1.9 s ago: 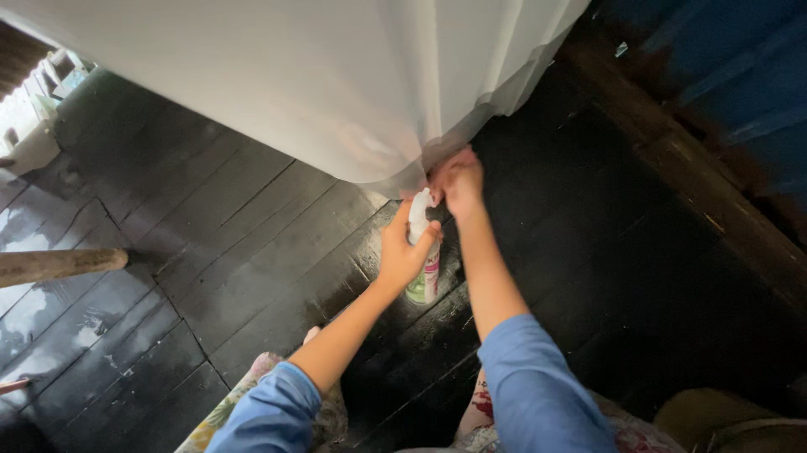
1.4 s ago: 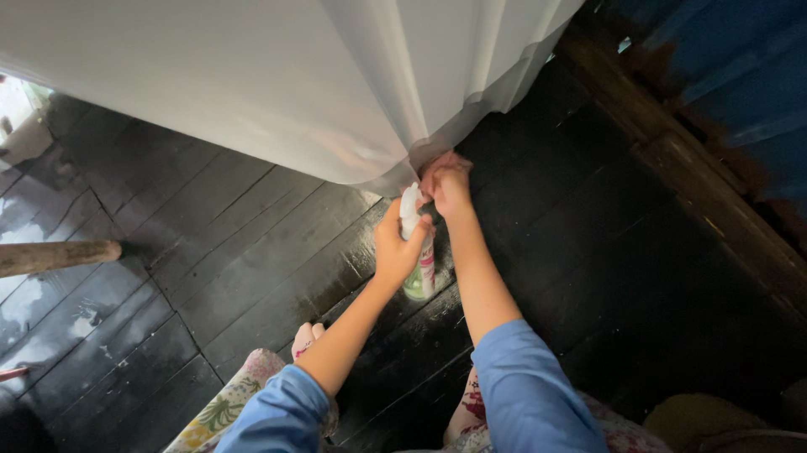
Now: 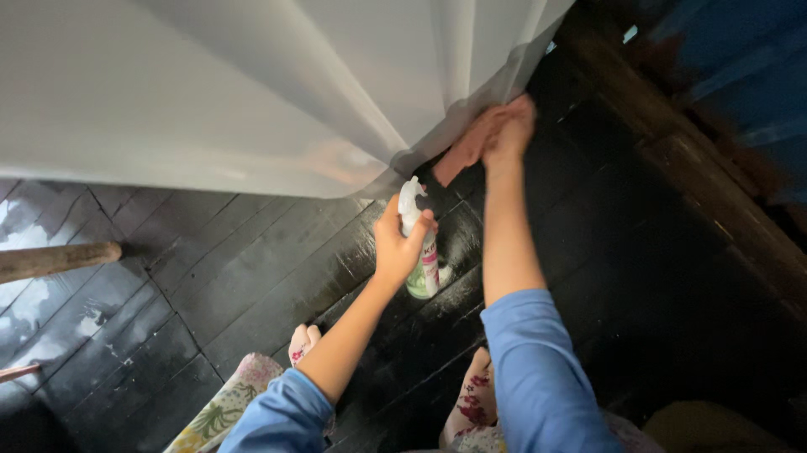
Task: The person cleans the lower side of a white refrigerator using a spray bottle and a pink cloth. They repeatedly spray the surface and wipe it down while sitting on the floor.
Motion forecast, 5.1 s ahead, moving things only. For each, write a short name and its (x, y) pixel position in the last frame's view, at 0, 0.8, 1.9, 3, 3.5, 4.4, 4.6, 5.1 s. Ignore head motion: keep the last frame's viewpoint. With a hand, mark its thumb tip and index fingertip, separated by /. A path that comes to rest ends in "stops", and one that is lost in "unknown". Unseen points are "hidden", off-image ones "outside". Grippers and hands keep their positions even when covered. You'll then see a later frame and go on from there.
white spray bottle: (419, 242) (395, 249) (359, 270) (328, 263) (369, 290) outside outside outside
pink cloth: (477, 140) (498, 125) (439, 172) (404, 196) (409, 231) outside outside outside
left hand: (429, 211)/(422, 191) (402, 222)/(397, 200) (390, 251)/(387, 217) (356, 253)/(365, 225) (398, 274)/(404, 260) outside outside outside
right hand: (505, 111)/(502, 106) (475, 138)/(507, 119) (442, 167)/(445, 153) (399, 200)/(405, 191) (429, 233)/(418, 219) outside outside outside

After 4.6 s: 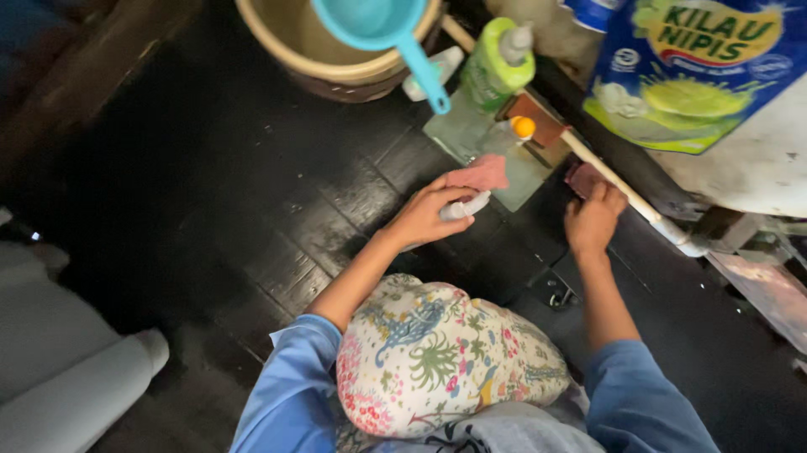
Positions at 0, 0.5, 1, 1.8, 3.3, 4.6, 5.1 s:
white spray bottle: (456, 211) (478, 209) (315, 225) outside outside outside outside
pink cloth: (478, 175) (500, 178) (323, 180) outside outside outside outside
red scrub brush: (586, 182) (591, 202) (373, 196) (76, 368) (65, 437) (73, 421) (81, 412)
left hand: (467, 224)/(472, 196) (482, 222)/(491, 196) (327, 229)/(325, 198) outside outside outside outside
right hand: (571, 204)/(591, 178) (584, 237)/(611, 208) (399, 218)/(397, 186) (118, 351)/(97, 332) (106, 425)/(106, 391) (103, 399)/(100, 372) (118, 384)/(100, 363)

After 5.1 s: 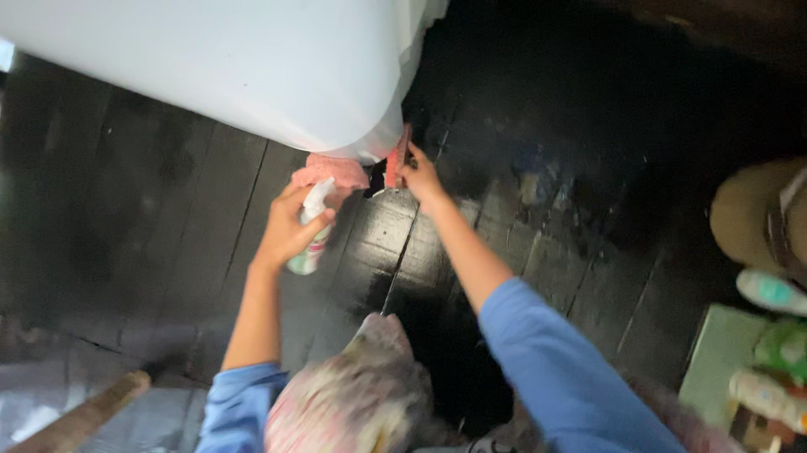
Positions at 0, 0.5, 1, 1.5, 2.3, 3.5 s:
white spray bottle: (311, 226) (336, 234) (436, 170) (447, 147) (450, 147) (442, 170)
pink cloth: (332, 174) (361, 176) (432, 98) (428, 84) (435, 82) (424, 110)
red scrub brush: (397, 159) (454, 126) (435, 48) (451, 4) (449, 5) (442, 43)
left hand: (330, 214)/(325, 186) (361, 214)/(363, 193) (448, 142)/(436, 133) (449, 123)/(432, 110) (454, 127)/(436, 108) (450, 149)/(433, 135)
right hand: (400, 159)/(407, 133) (455, 135)/(464, 97) (436, 60)/(447, 35) (433, 35)/(453, 13) (447, 22)/outside (448, 28)/(424, 38)

